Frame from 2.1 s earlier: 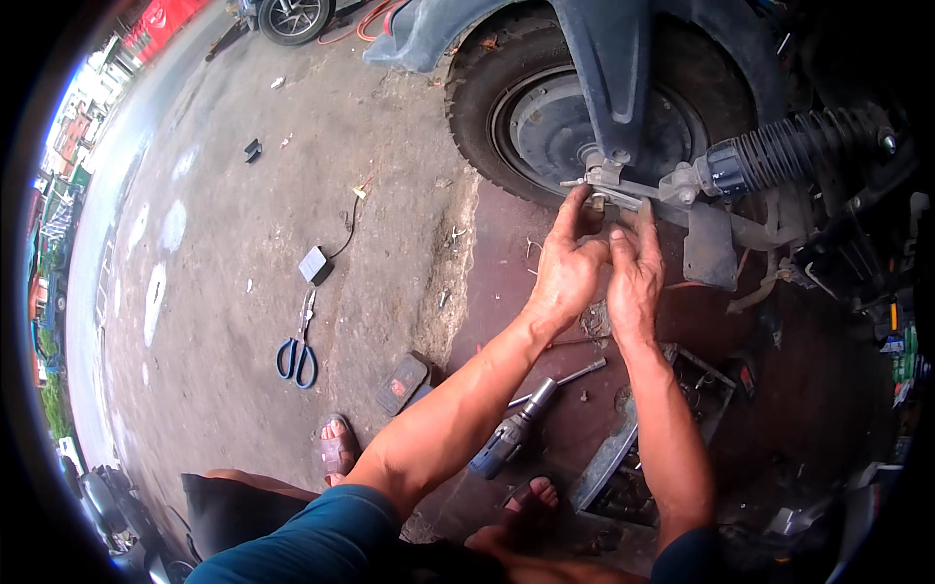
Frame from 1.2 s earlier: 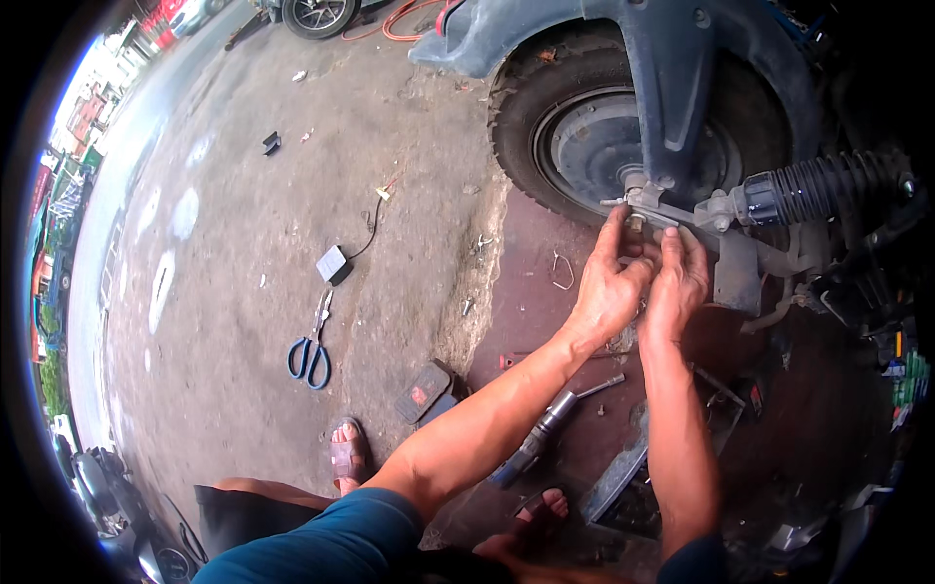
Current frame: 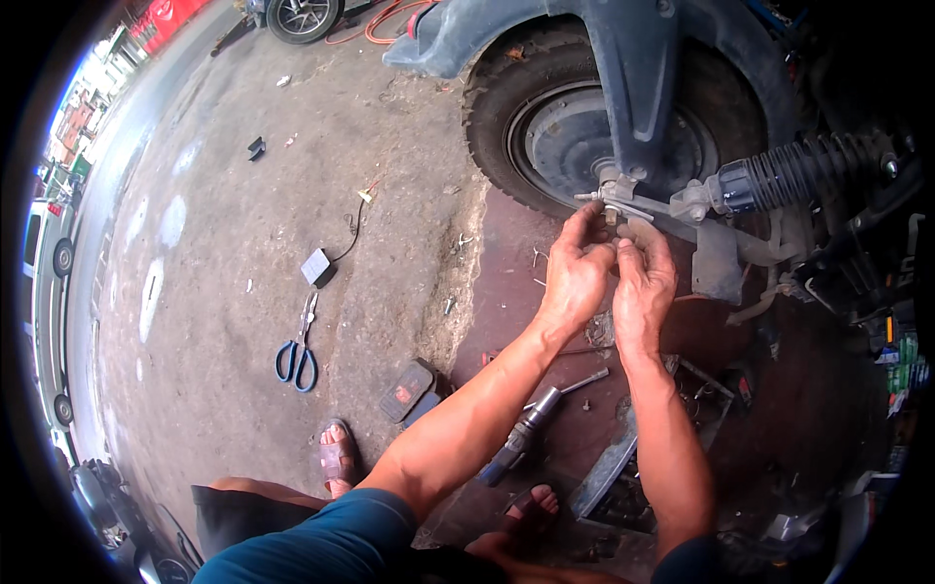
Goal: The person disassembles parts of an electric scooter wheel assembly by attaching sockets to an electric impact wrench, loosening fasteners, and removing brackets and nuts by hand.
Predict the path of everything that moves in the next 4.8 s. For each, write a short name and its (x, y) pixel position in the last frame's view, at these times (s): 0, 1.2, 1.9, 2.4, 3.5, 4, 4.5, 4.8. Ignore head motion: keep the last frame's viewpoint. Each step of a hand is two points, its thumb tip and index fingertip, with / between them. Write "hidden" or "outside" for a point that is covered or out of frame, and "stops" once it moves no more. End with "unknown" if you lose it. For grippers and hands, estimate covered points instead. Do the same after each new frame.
slotted metal bracket: (631, 212) (631, 212) (631, 212) (628, 216) (625, 210) (627, 211) (630, 219) (613, 216)
metal washer: (614, 234) (549, 328) hidden hidden hidden hidden (540, 332) (540, 332)
left hand: (608, 248)/(599, 207) (528, 301)/(527, 293) (611, 257)/(595, 200) (613, 261)/(602, 205) (607, 247)/(603, 210) (616, 249)/(601, 204) (606, 248)/(597, 205) (605, 234)/(596, 214)
right hand: (629, 242)/(629, 221) (553, 323)/(554, 316) (631, 250)/(650, 220) (638, 253)/(651, 218) (642, 248)/(658, 224) (638, 246)/(649, 227) (629, 243)/(641, 228) (635, 219)/(638, 220)

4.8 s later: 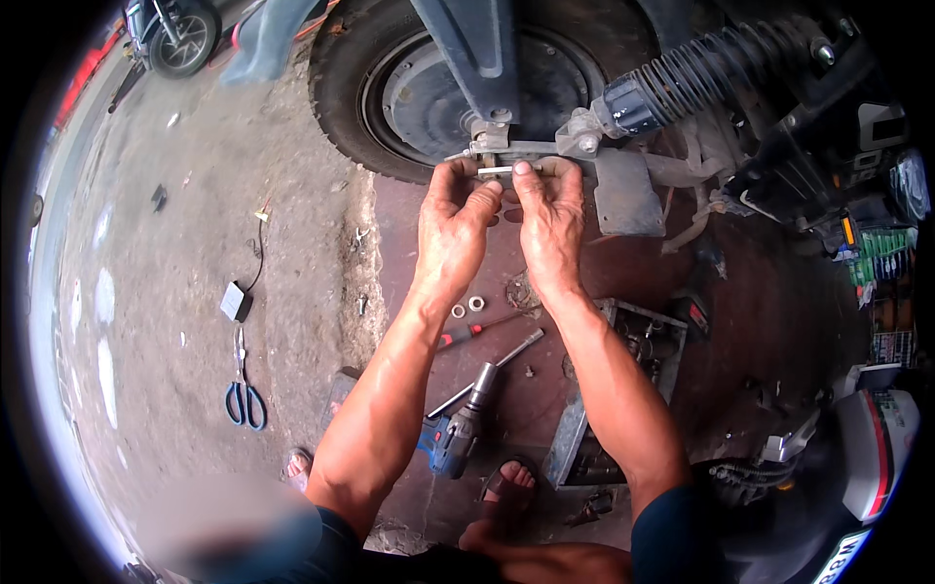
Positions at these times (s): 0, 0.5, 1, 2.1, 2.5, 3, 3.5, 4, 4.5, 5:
blue cordless impact wrench: (454, 438) (454, 438) (454, 438) (356, 401) (273, 519) hidden hidden hidden hidden hidden
slotted metal bracket: (498, 171) (501, 303) (510, 321) (510, 321) (510, 321) hidden hidden hidden hidden hidden
thick steel socket: (485, 380) (485, 380) (485, 380) (448, 328) (336, 399) hidden hidden hidden hidden hidden
left hand: (493, 193)/(482, 173) (454, 278)/(456, 280) (421, 443)/(435, 409) (354, 430)/(350, 391) (279, 538)/(268, 482) unknown
right hand: (525, 168)/(531, 169) (494, 288)/(490, 284) (521, 297)/(522, 291) (561, 341)/(559, 335) (296, 237)/(312, 216) unknown

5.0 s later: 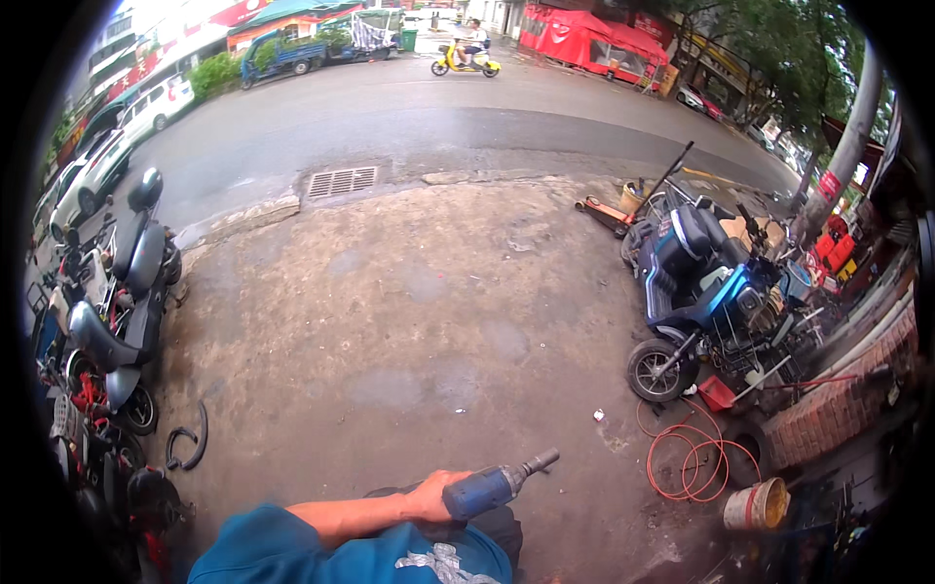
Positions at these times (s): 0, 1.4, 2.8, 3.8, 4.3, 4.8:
blue cordless impact wrench: (481, 492) (745, 474) outside (659, 583) (675, 579) outside
thick steel socket: (542, 460) (766, 509) outside outside outside outside
left hand: (474, 513)/(485, 487) (743, 480)/(746, 483) outside (670, 580)/outside (685, 575)/(677, 583) (688, 581)/outside
right hand: (569, 538)/(563, 540) (581, 560)/(582, 561) outside outside outside outside

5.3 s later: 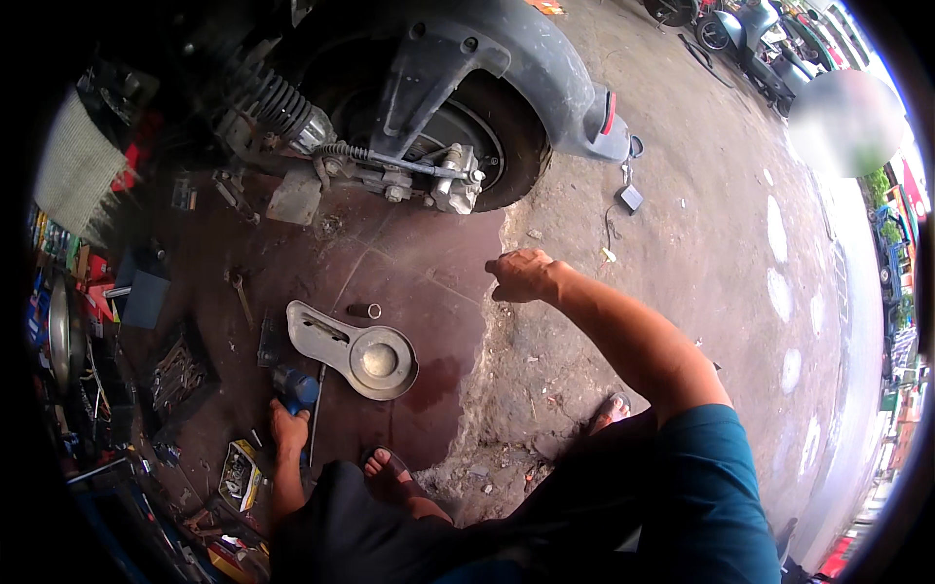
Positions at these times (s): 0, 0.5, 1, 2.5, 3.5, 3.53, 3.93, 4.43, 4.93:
blue cordless impact wrench: (295, 388) (315, 405) stops
metal box of sockets: hidden hidden (384, 68) (384, 68) (431, 62) (432, 61) (488, 52) (552, 102) (618, 229)
left hand: (305, 414)/(275, 397) (318, 391)/(303, 361) (573, 231)/(561, 207) (412, 74)/(400, 63) (481, 65)/(468, 63) (483, 64)/(470, 63) (541, 76)/(530, 77) (572, 160)/(567, 156) (609, 305)/(608, 297)
right hand: (502, 287)/(498, 274) (626, 256)/(635, 245) (646, 235)/(662, 231) (646, 219)/(662, 218) (644, 218)/(659, 215) (643, 219)/(659, 215) (645, 218)/(660, 215) (639, 213)/(653, 207) (686, 225)/(676, 228)

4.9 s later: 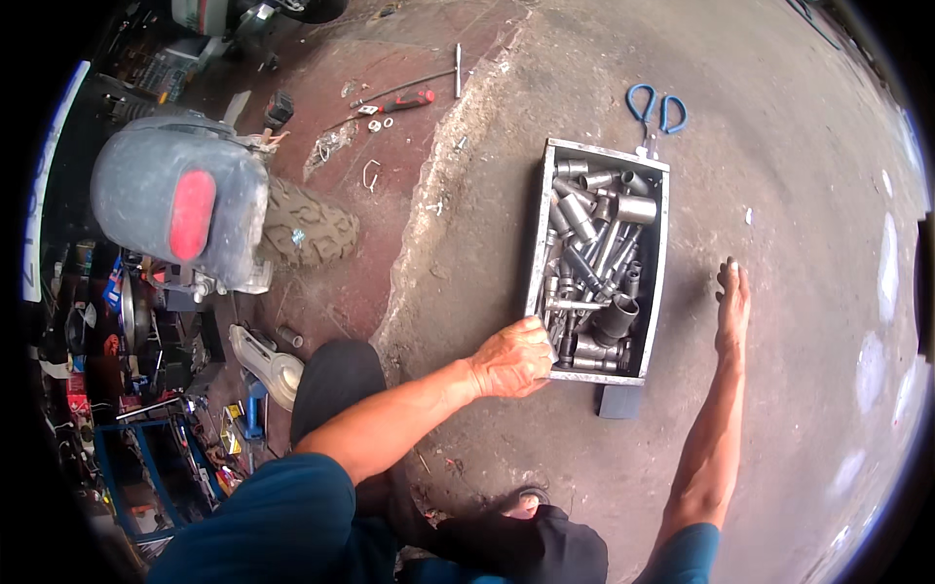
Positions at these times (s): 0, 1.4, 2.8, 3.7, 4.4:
blue cordless impact wrench: (256, 409) hidden (273, 378) (267, 422) (234, 432)
metal box of sockets: (596, 263) (533, 376) stops
long slim socket: hidden hidden (288, 380) (264, 357) (227, 366)
left hand: (544, 381)/(539, 373) (271, 408)/(271, 402) (279, 397)/(263, 382) (281, 455)/(282, 428) (263, 451)/(254, 429)
right hand: (736, 263)/(729, 259) (558, 394)/(556, 379) (286, 355)/(281, 365) (259, 328)/(255, 342) (223, 336)/(227, 371)

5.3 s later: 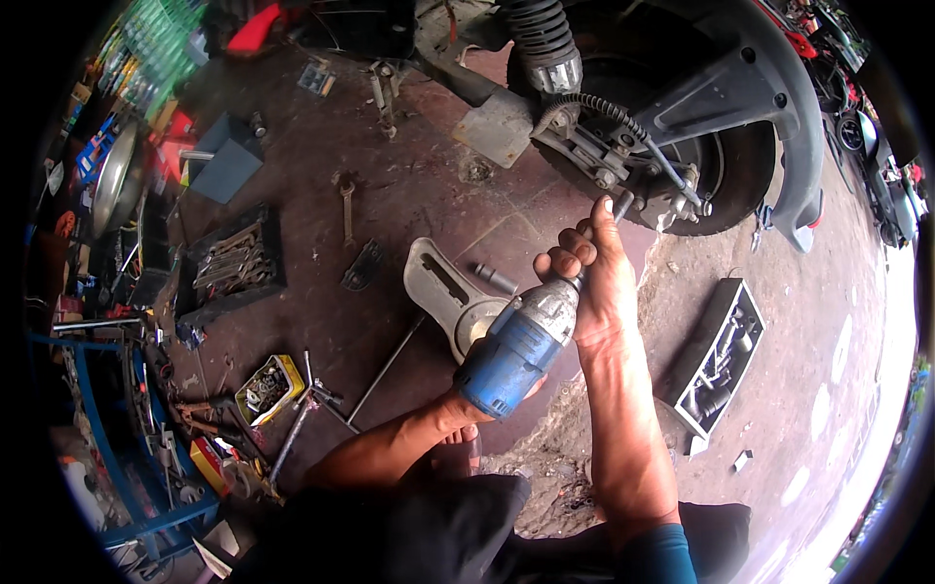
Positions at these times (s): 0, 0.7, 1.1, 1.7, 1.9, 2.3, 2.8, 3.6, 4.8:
blue cordless impact wrench: (517, 349) (567, 328) (562, 328) (579, 331) (580, 335) (577, 339) (532, 322) (429, 369) (584, 333)
long slim socket: (603, 234) (624, 220) (620, 220) (636, 216) (640, 216) (638, 217) (618, 217) (507, 268) (634, 233)
small metal nut: hidden hidden hidden hidden hidden hidden hidden (553, 255) (520, 261)
left hand: (548, 371)/(545, 326) (594, 344)/(595, 303) (553, 299)/(581, 292) (604, 350)/(605, 317) (598, 342)/(603, 316) (568, 303)/(603, 300) (565, 352)/(566, 332) (468, 399)/(477, 366) (609, 356)/(596, 291)
right hand: (615, 202)/(598, 232) (640, 186)/(625, 212) (627, 186)/(613, 206) (644, 193)/(618, 194) (656, 196)/(624, 193) (659, 197)/(628, 187) (665, 185)/(645, 170) (557, 262)/(560, 255) (654, 236)/(644, 222)

